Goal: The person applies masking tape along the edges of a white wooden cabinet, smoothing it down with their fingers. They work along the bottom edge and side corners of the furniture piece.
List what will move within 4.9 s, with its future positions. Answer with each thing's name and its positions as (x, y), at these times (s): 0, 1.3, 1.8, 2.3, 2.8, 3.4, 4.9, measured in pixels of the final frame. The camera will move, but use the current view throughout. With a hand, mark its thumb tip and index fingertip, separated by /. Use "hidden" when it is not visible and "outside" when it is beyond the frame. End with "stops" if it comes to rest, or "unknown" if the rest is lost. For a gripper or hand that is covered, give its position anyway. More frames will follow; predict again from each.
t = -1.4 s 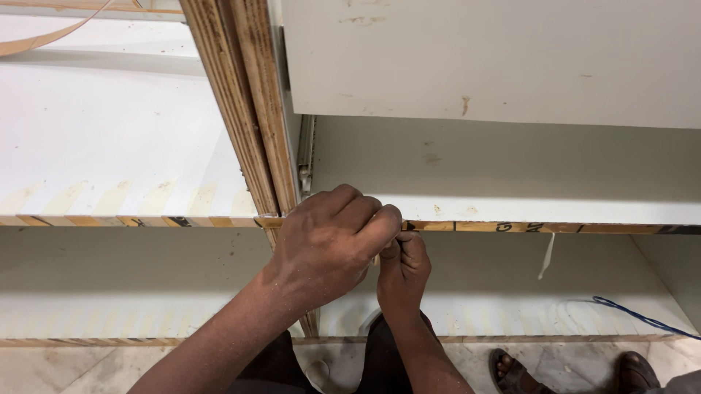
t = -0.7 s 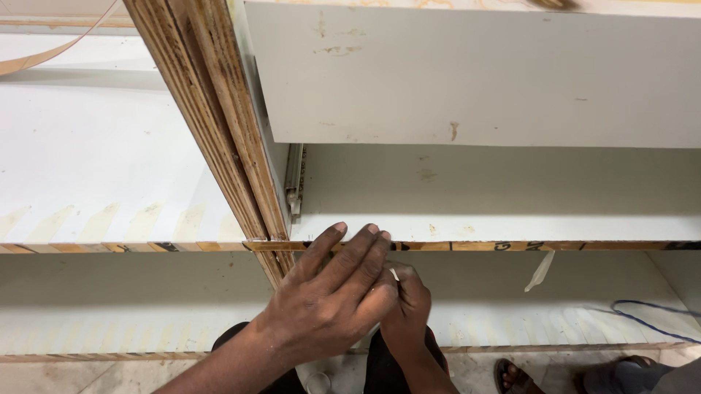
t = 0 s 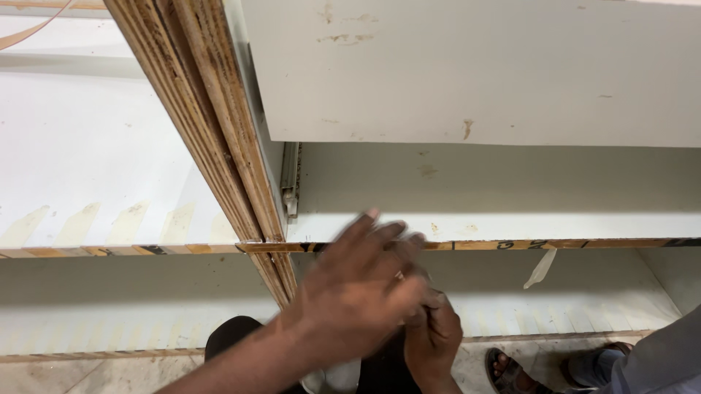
roll of cream masking tape: hidden hidden (426, 296) (420, 286) (410, 270) hidden (472, 288)
left hand: (415, 289)/(407, 287) (436, 296)/(427, 297) (429, 267)/(428, 250) (433, 251)/(437, 236) (421, 225)/(432, 217) (437, 226)/(426, 205) (425, 265)/(420, 228)
right hand: (409, 300)/(407, 287) (421, 289)/(418, 287) (429, 282)/(420, 277) (426, 265)/(417, 266) (422, 260)/(415, 256) (422, 246)/(414, 251) (493, 280)/(495, 260)

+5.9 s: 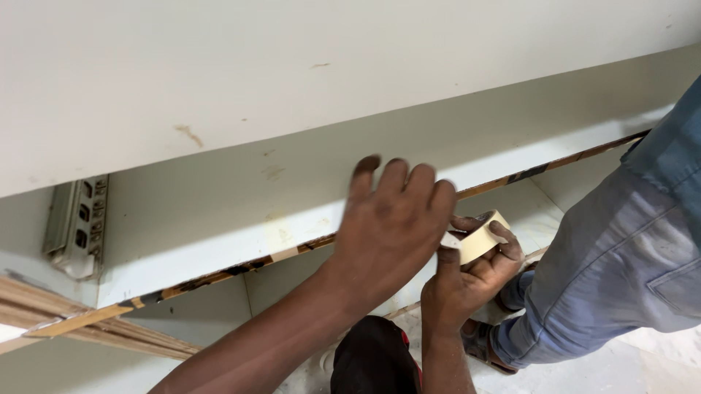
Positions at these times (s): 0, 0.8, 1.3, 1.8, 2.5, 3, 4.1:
roll of cream masking tape: (475, 238) (457, 265) (410, 261) (371, 271) (323, 237) hidden hidden
left hand: (430, 210)/(422, 206) (354, 251)/(348, 212) (430, 315)/(406, 307) (365, 281)/(358, 266) (321, 213)/(307, 173) (320, 187)/(320, 170) (322, 197)/(321, 170)
right hand: (449, 241)/(492, 233) (453, 260)/(464, 248) (402, 281)/(416, 257) (372, 301)/(379, 252) (331, 215)/(318, 222) (338, 216)/(333, 225) (327, 193)/(334, 176)

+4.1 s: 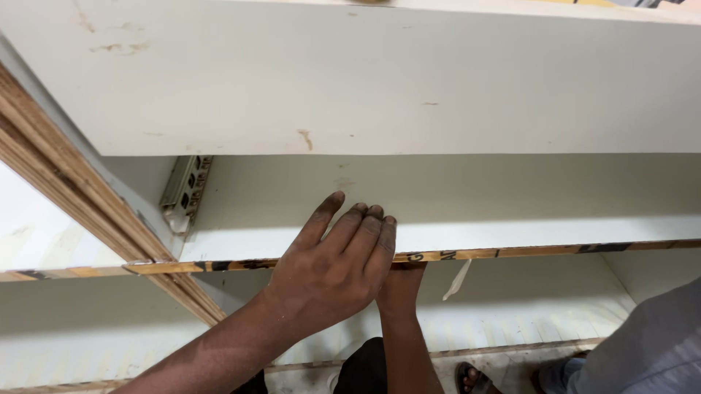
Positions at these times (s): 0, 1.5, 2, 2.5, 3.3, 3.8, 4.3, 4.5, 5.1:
roll of cream masking tape: hidden (397, 318) (393, 294) hidden hidden hidden (458, 294) (554, 288) (540, 244)
left hand: (376, 246)/(381, 221) (399, 285)/(394, 274) (401, 257)/(402, 236) (400, 240)/(401, 232) (409, 255)/(413, 220) (400, 237)/(400, 221) (376, 267)/(395, 223) (320, 271)/(316, 229) (289, 285)/(285, 261)
right hand: (375, 240)/(385, 226) (402, 315)/(405, 283) (409, 273)/(389, 276) (400, 259)/(396, 258) (407, 235)/(404, 230) (389, 220)/(379, 209) (432, 285)/(459, 280) (488, 276)/(520, 279) (480, 243)/(499, 246)

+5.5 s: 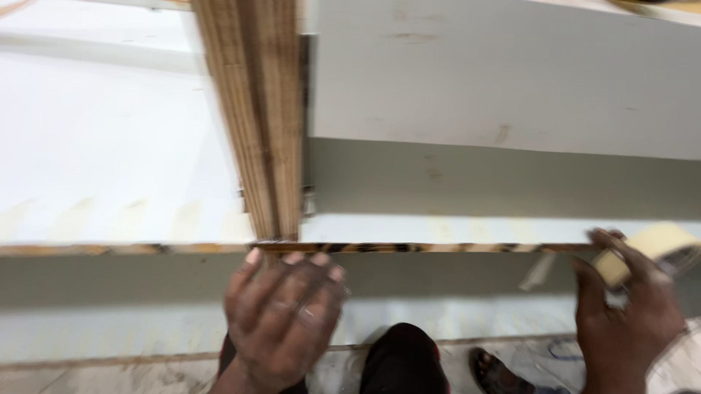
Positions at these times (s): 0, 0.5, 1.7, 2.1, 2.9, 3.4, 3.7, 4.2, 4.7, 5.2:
roll of cream masking tape: (644, 252) (370, 324) (324, 269) hidden hidden (326, 267) (325, 268) (322, 274) (332, 278) (339, 278)
left hand: (342, 277)/(337, 271) (299, 270)/(296, 233) (286, 282)/(309, 236) (288, 289)/(307, 238) (303, 290)/(310, 248) (265, 304)/(253, 278) (214, 271)/(200, 254) (264, 273)/(256, 261) (228, 258)/(224, 242) (251, 263)/(253, 255)
right hand: (583, 264)/(603, 254) (353, 331)/(363, 311) (335, 253)/(340, 234) (324, 252)/(328, 237) (343, 252)/(334, 254) (347, 251)/(349, 247) (351, 257)/(343, 257) (349, 256)/(338, 251) (331, 272)/(336, 249) (331, 274)/(341, 246)

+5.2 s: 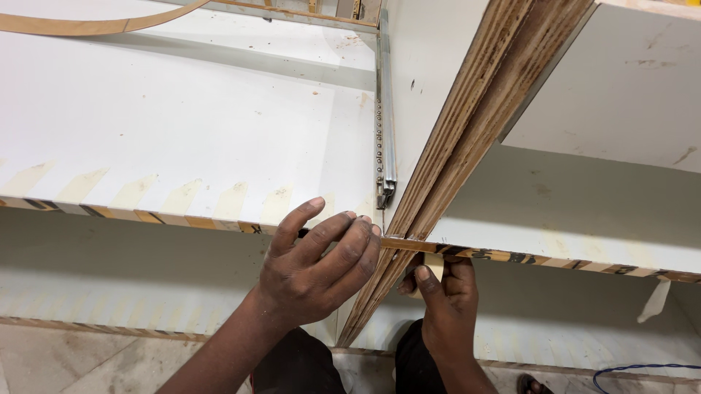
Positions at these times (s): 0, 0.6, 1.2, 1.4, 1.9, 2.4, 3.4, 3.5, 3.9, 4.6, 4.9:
roll of cream masking tape: (428, 273) (424, 304) (421, 330) (422, 321) (417, 322) (422, 326) (418, 319) (418, 319) (408, 297) (418, 281) (422, 276)
left hand: (371, 245)/(373, 238) (418, 331)/(411, 301) (445, 247)/(416, 263) (445, 215)/(412, 239) (433, 222)/(417, 220) (453, 285)/(391, 226) (429, 243)/(409, 248) (428, 242)/(415, 237) (429, 245)/(427, 226) (435, 250)/(437, 219) (445, 243)/(432, 213)
right hand: (423, 268)/(429, 244) (421, 341)/(424, 306) (426, 315)/(413, 289) (429, 300)/(414, 277) (421, 293)/(406, 266) (435, 299)/(411, 275) (416, 290)/(399, 298) (416, 292)/(399, 300) (406, 272)/(400, 288) (410, 235)/(419, 220) (411, 239)/(411, 230)

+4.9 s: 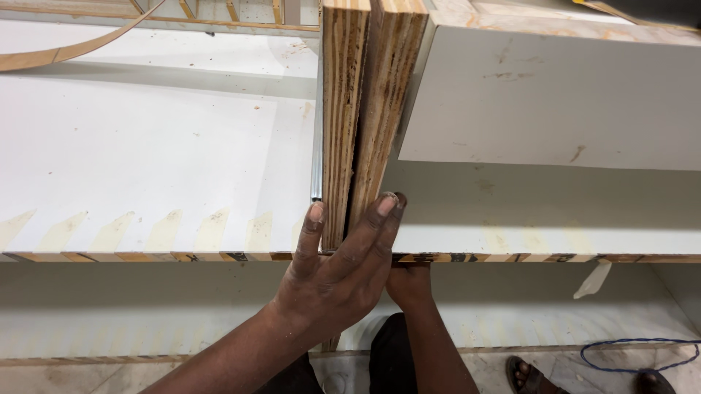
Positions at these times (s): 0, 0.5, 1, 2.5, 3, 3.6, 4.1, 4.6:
roll of cream masking tape: (389, 283) (396, 273) (548, 305) (431, 290) (428, 282) (408, 369) (399, 318) (386, 308)
left hand: (395, 254)/(381, 224) (373, 251)/(366, 221) outside/(424, 391) (274, 256)/(269, 248) (267, 245)/(265, 247) (401, 378)/(395, 356) (407, 288)/(388, 290) (405, 245)/(386, 257)
right hand: (380, 246)/(381, 236) (398, 243)/(390, 248) (457, 292)/(502, 280) (367, 280)/(388, 271) (368, 280)/(386, 269) (392, 390)/(406, 331) (398, 323)/(399, 283) (394, 290)/(393, 267)

